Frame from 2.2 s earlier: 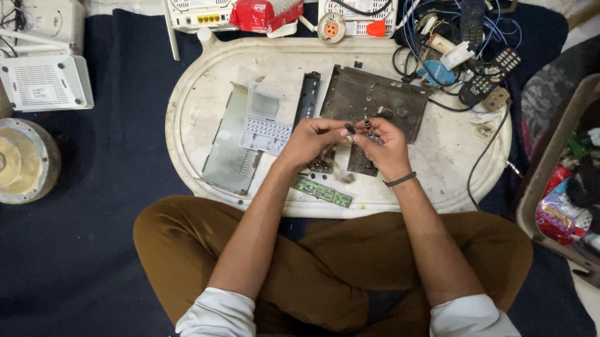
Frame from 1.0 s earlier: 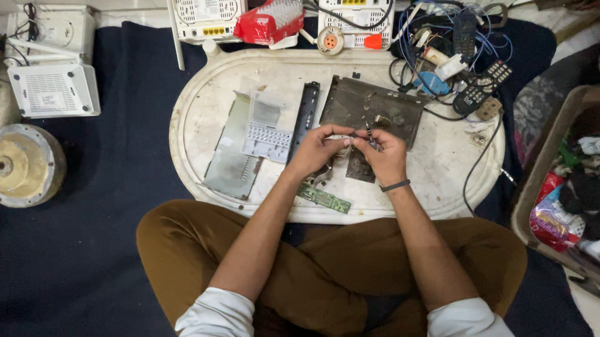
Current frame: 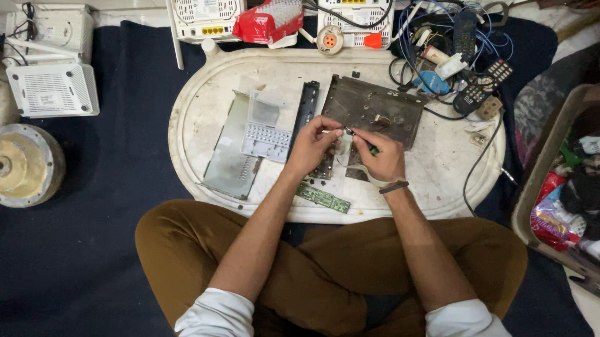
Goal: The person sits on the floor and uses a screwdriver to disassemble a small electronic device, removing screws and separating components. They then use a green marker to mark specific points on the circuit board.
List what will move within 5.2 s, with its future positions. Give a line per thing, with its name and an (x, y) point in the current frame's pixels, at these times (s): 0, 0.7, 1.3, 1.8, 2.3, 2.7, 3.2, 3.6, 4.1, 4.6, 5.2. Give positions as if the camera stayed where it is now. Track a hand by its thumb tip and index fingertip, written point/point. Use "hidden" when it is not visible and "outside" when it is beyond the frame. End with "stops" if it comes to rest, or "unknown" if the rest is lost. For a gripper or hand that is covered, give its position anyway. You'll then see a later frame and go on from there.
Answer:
green-handled precision screwdriver: (367, 145) (367, 146) (372, 138) (371, 144) (372, 144) (379, 140) (389, 139) (380, 145) (376, 151) (374, 154) (370, 155)
flat grey ribbon cable: (352, 166) (357, 165) (366, 165) (378, 175) (378, 175) (376, 164) (334, 162) (336, 166) (336, 172) (335, 179) (337, 178)
small black ferrite clip: (341, 129) (342, 131) (353, 133) (352, 146) (351, 147) (348, 138) (347, 133) (347, 137) (345, 144) (343, 148) (341, 150)
left hand: (339, 133)/(338, 128) (341, 139)/(342, 127) (350, 144)/(355, 126) (355, 161)/(354, 140) (356, 163)/(354, 141) (347, 151)/(347, 133) (343, 132)/(355, 127) (342, 140)/(355, 130) (341, 146)/(349, 137) (346, 157)/(350, 139) (341, 161)/(345, 139)
right hand: (355, 138)/(355, 129) (354, 140)/(354, 129) (366, 141)/(364, 127) (358, 151)/(360, 132) (357, 149)/(359, 133) (379, 133)/(374, 126) (372, 139)/(373, 127) (364, 144)/(364, 133) (362, 152)/(362, 146) (361, 155)/(360, 150) (357, 157)/(360, 152)

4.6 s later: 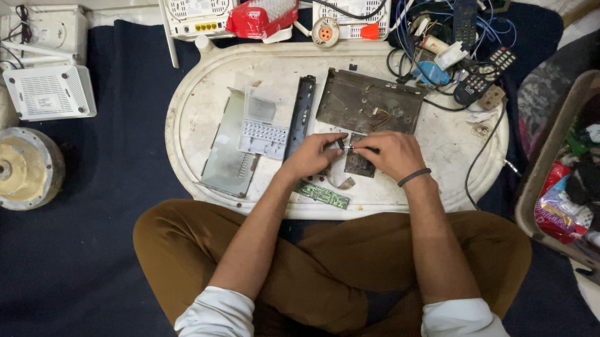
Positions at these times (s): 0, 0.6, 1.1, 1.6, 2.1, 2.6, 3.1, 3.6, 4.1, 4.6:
green-handled precision screwdriver: (371, 149) (368, 151) (367, 135) (366, 137) (364, 140) (359, 135) (343, 123) (344, 117) (358, 127) (376, 113)
flat grey ribbon cable: (333, 175) (335, 175) (339, 149) (331, 130) (330, 121) (331, 120) (330, 110) (325, 100) (335, 102) (371, 95)
small black ferrite clip: (340, 143) (339, 146) (327, 114) hidden hidden hidden hidden hidden hidden hidden
left hand: (343, 153)/(348, 135) (339, 157)/(342, 135) (327, 122)/(335, 104) (300, 115)/(298, 103) (296, 112)/(295, 104) (295, 106)/(296, 102) (301, 96)/(298, 88) (307, 99)/(281, 89) (319, 115)/(294, 88) (338, 135)/(337, 122)
right hand: (358, 150)/(357, 145) (354, 153)/(357, 148) (350, 137)/(346, 129) (352, 137)/(351, 143) (350, 145)/(350, 134) (351, 138)/(349, 133) (343, 131)/(339, 131) (341, 119)/(336, 125) (349, 123)/(350, 112) (366, 116)/(384, 102)

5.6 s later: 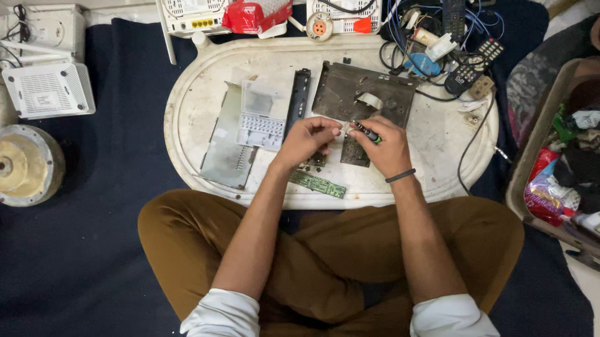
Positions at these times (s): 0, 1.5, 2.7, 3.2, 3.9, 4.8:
green-handled precision screwdriver: (371, 135) (389, 118) (348, 142) (342, 141) (336, 145) (340, 142)
flat grey ribbon cable: (366, 105) (372, 107) (376, 122) stops
small square circuit board: (317, 156) (318, 150) (322, 144) stops
left hand: (337, 130)/(340, 129) (307, 165)/(324, 129) (314, 157)/(324, 123) (323, 142)/(324, 122) (322, 145)/(323, 122) (325, 140)/(321, 122)
right hand: (354, 133)/(358, 123) (375, 118)/(376, 105) (343, 145)/(339, 136) (342, 145)/(337, 137) (343, 148)/(335, 143) (343, 155)/(332, 149)

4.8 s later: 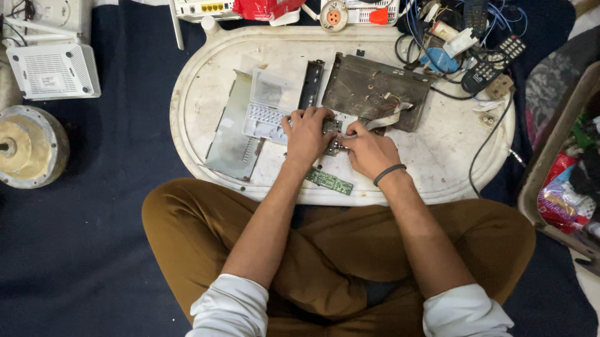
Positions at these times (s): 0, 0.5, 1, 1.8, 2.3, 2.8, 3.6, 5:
green-handled precision screwdriver: (349, 138) (346, 138) (345, 139) (357, 138) (357, 138) (357, 137) (357, 138) (366, 129)
right hand: (351, 151)/(340, 145) (349, 148)/(339, 141) (349, 152)/(335, 141) (346, 140)/(348, 132) (346, 141)/(350, 136) (341, 143)/(349, 136) (344, 141)/(349, 136) (351, 127)/(360, 121)

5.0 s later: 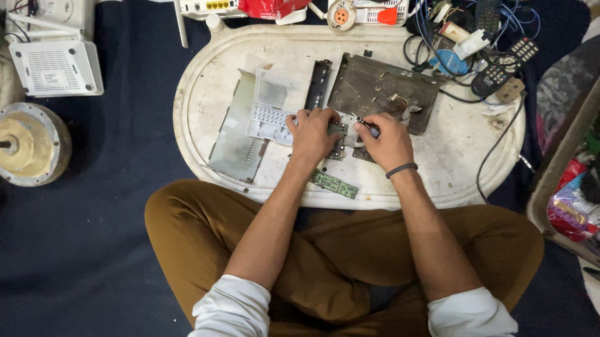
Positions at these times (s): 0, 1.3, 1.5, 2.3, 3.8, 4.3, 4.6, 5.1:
green-handled precision screwdriver: (371, 129) (377, 118) (394, 120) (362, 139) (396, 129) (404, 126) stops
flat grey ribbon cable: (394, 120) (362, 142) (362, 142) (402, 133) hidden hidden hidden hidden
small square circuit board: (335, 140) (331, 139) (331, 139) (335, 142) (353, 127) (358, 131) stops
left hand: (340, 138)/(336, 120) (309, 114)/(308, 99) (313, 112)/(312, 102) (326, 138)/(322, 133) (357, 126)/(363, 92) (367, 134)/(379, 103) (368, 133)/(379, 106) (364, 134)/(378, 109)
right hand: (356, 126)/(365, 121) (366, 115)/(372, 107) (378, 104)/(368, 115) (346, 136)/(350, 123) (378, 110)/(378, 97) (376, 116)/(375, 114) stops

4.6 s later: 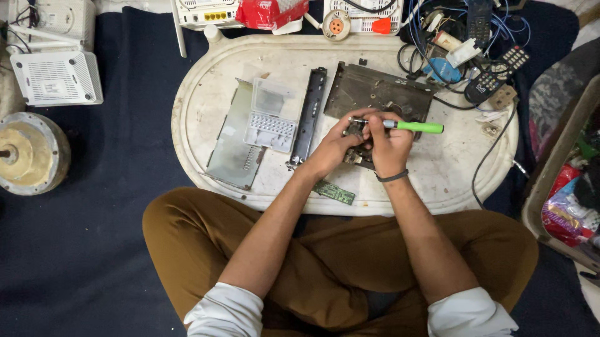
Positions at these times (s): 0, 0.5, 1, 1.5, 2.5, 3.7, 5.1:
green-handled precision screwdriver: (400, 125) (400, 128) (401, 127) (400, 127) (402, 126) (402, 125) (377, 131)
small square circuit board: (354, 137) (354, 138) (355, 137) (355, 136) (355, 134) (356, 132) (344, 129)
left hand: (364, 138)/(375, 111) (360, 139)/(373, 114) (361, 138)/(373, 115) (361, 136)/(373, 113) (360, 137)/(371, 110) (361, 135)/(372, 107) (338, 134)/(340, 109)
right hand: (373, 118)/(371, 121) (371, 121)/(370, 122) (374, 120)/(372, 122) (373, 118)/(370, 123) (374, 117)/(372, 121) (375, 115)/(373, 119) (353, 126)/(356, 121)

